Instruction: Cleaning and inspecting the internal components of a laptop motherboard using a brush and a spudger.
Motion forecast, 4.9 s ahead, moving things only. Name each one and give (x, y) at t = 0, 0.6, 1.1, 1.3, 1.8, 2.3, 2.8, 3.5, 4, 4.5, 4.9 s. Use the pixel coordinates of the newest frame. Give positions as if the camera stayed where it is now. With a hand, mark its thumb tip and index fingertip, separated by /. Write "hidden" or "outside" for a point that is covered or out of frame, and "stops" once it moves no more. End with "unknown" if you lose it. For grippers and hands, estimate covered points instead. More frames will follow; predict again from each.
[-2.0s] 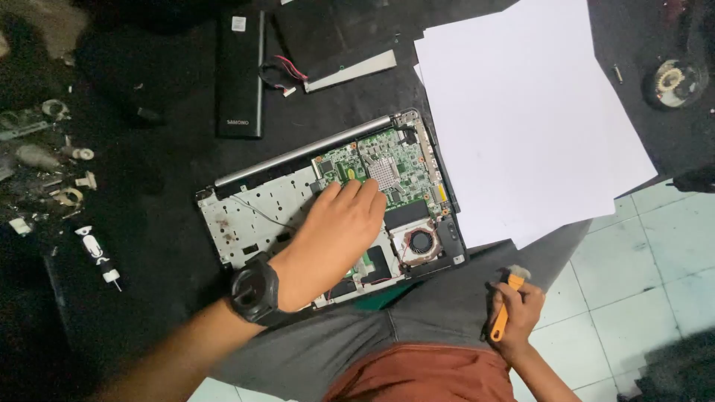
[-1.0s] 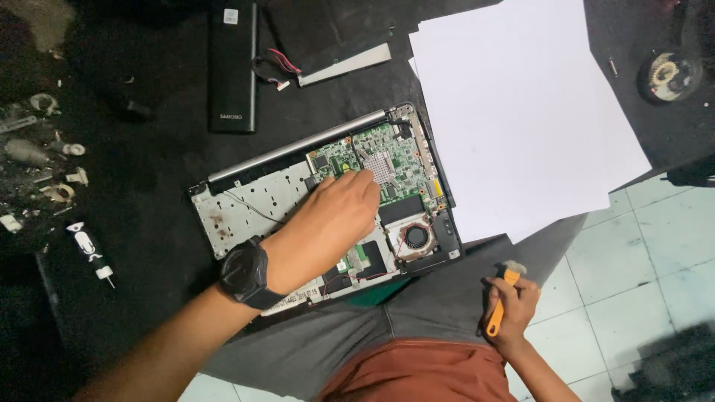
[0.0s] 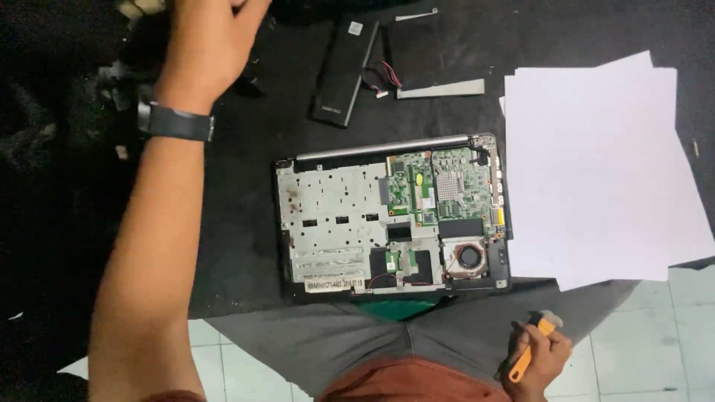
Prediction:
orange-handled brush: (533, 348) (537, 350) (601, 212) (588, 183) (556, 158) (569, 169) stops
black tweezer-like spudger: (505, 201) (505, 201) (505, 201) (505, 201) (505, 201) (507, 198) (516, 189) (535, 186) (541, 193) (597, 152) (509, 106)
left hand: outside/(236, 21) (309, 178)/(311, 163) (351, 240)/(343, 194) (352, 239)/(344, 194) (351, 237)/(344, 197) (350, 237)/(344, 197) stops
right hand: (529, 334)/(527, 325) (538, 338)/(537, 325) (607, 221)/(581, 184) (615, 212)/(559, 157) (504, 201)/(527, 186) (521, 198)/(532, 183) (512, 210)/(514, 196) (532, 217)/(523, 208) (547, 210)/(518, 209) (623, 126)/(654, 104) (490, 123)/(554, 61)

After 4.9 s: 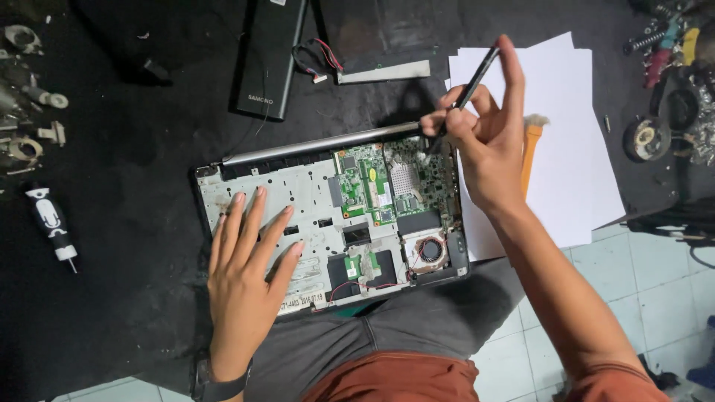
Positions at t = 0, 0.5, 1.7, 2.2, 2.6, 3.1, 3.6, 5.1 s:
black tweezer-like spudger: (466, 95) (454, 124) (428, 140) (423, 143) (422, 146) (423, 143) (420, 148) (433, 136)
left hand: (302, 250)/(292, 208) (300, 244)/(293, 206) (298, 243)/(291, 206) (298, 245)/(291, 208) (298, 246)/(291, 207) (298, 246)/(291, 207) (297, 246)/(290, 207) (387, 179)/(387, 153)
right hand: (448, 114)/(507, 46) (424, 133)/(489, 104) (410, 151)/(453, 134) (405, 150)/(453, 134) (405, 150)/(456, 135) (404, 150)/(455, 133) (404, 150)/(454, 137) (412, 149)/(472, 112)

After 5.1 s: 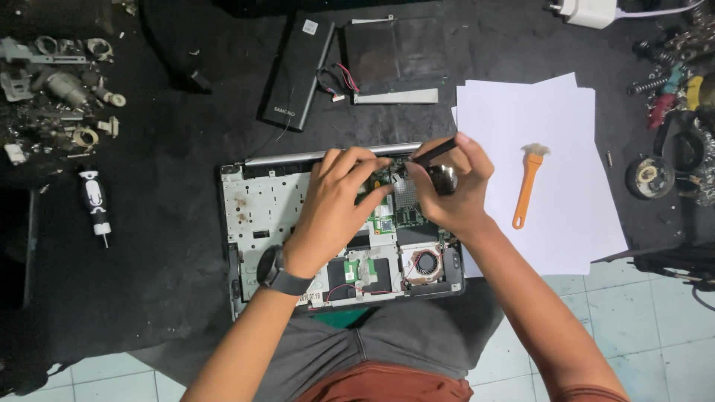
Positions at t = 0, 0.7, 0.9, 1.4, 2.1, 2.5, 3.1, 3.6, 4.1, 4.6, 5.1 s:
black tweezer-like spudger: (431, 153) (454, 151) (456, 142) (453, 143) (467, 140) (475, 206) (465, 209) (448, 214) stops
left hand: (388, 189)/(389, 166) (386, 175)/(384, 174) (366, 160)/(364, 160) (307, 68)/(292, 71) (380, 203)/(387, 175) (404, 229)/(413, 184) stops
right hand: (412, 164)/(462, 132) (431, 155)/(505, 128) (433, 149)/(509, 118) (434, 152)/(493, 122) (444, 148)/(531, 117) (451, 207)/(528, 191) (437, 206)/(501, 201) (431, 216)/(484, 205) (425, 217)/(473, 196) (431, 217)/(475, 202) (431, 218)/(476, 202)

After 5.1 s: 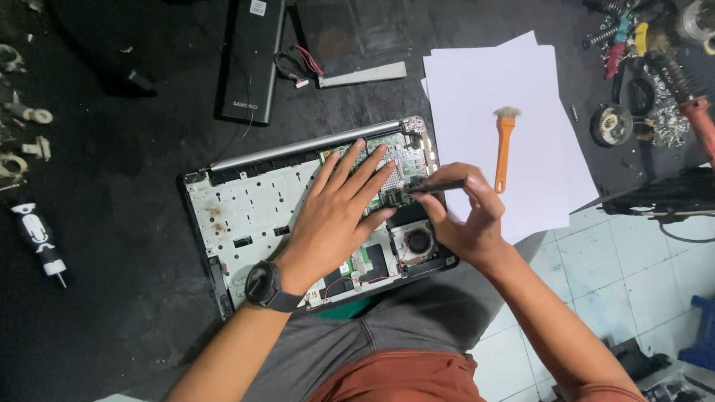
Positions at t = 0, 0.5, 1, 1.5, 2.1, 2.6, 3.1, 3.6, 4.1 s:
orange-handled brush: (504, 150) (504, 150) (504, 150) (504, 150) (504, 150) (504, 150) (504, 150) (490, 160) (538, 200)
black tweezer-like spudger: (435, 186) (442, 184) (465, 184) (491, 171) (544, 195) (470, 192) (462, 190) stops
small square silver heatsink: (394, 176) (394, 176) (394, 176) (394, 176) (394, 176) (394, 176) (397, 173) (360, 212) (362, 244)
left hand: (393, 212)/(396, 165) (393, 211)/(395, 166) (397, 213)/(396, 182) (367, 186)/(365, 174) (252, 41)/(251, 37) (364, 181)/(370, 150) (392, 189)/(399, 163) (361, 222)/(360, 188) (350, 245)/(372, 225)
right hand: (421, 197)/(469, 174) (425, 196)/(477, 177) (431, 195)/(518, 160) (461, 181)/(541, 154) (517, 200)/(596, 184) (468, 212)/(490, 158) (502, 182)/(524, 180) (505, 188)/(514, 191) (584, 190)/(584, 195)

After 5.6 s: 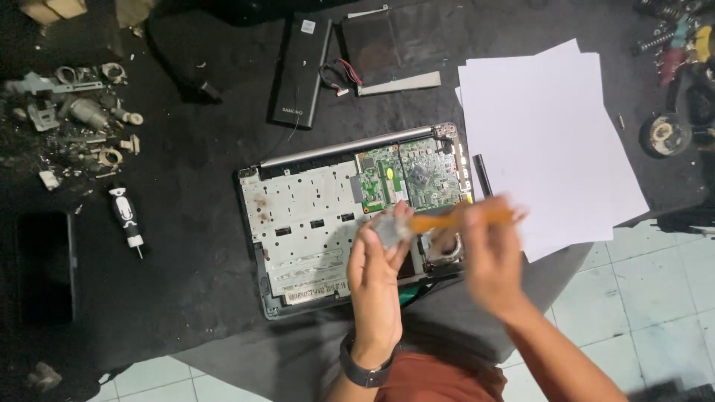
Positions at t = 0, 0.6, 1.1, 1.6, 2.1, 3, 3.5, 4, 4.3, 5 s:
orange-handled brush: (458, 219) (438, 274) (458, 253) (447, 260) (410, 263) (428, 250) (465, 260) (426, 266) (425, 265) (422, 257)
small square silver heatsink: (385, 230) (384, 231) (388, 234) (361, 236) (362, 239) (379, 242) (387, 239) (377, 240) stops
left hand: (365, 235)/(390, 212) (369, 237)/(380, 244) (378, 244)/(381, 258) (325, 228)/(377, 229) (319, 238)/(397, 216) (341, 232)/(410, 213) (364, 233)/(384, 232) (360, 233)/(387, 206) (358, 232)/(384, 204) (354, 235)/(377, 209)
right hand: (472, 215)/(461, 232) (448, 264)/(447, 271) (464, 236)/(463, 240) (454, 259)/(453, 261) (408, 273)/(416, 279) (423, 251)/(431, 264) (466, 260)/(465, 261) (423, 264)/(425, 263) (419, 264)/(416, 268) (431, 241)/(437, 253)

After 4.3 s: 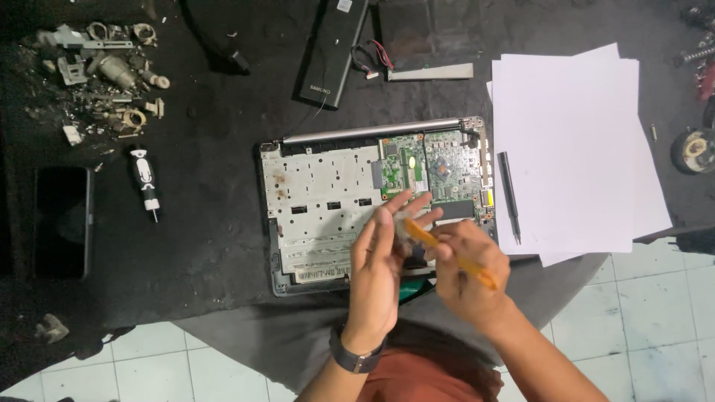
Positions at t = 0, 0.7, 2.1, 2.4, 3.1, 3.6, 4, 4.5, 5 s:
orange-handled brush: (448, 254) (444, 246) (465, 254) (476, 227) (468, 220) (528, 165) (553, 164) (565, 171) (562, 173)
small square silver heatsink: (398, 224) (397, 222) (386, 221) (384, 222) (385, 226) (397, 230) (454, 249) (459, 261) (453, 258)
left hand: (382, 215)/(410, 190) (378, 218)/(401, 194) (361, 218)/(385, 210) (358, 221)/(385, 212) (358, 217)/(381, 214) (409, 232)/(407, 193) (511, 279)/(472, 235) (491, 277)/(483, 253) (488, 273)/(477, 251)
right hand: (441, 253)/(435, 257) (454, 231)/(459, 244) (465, 246)/(464, 249) (486, 221)/(482, 223) (485, 211)/(475, 223) (532, 171)/(530, 164) (539, 170)/(546, 164) (548, 189)/(565, 164) (547, 169)/(555, 168)

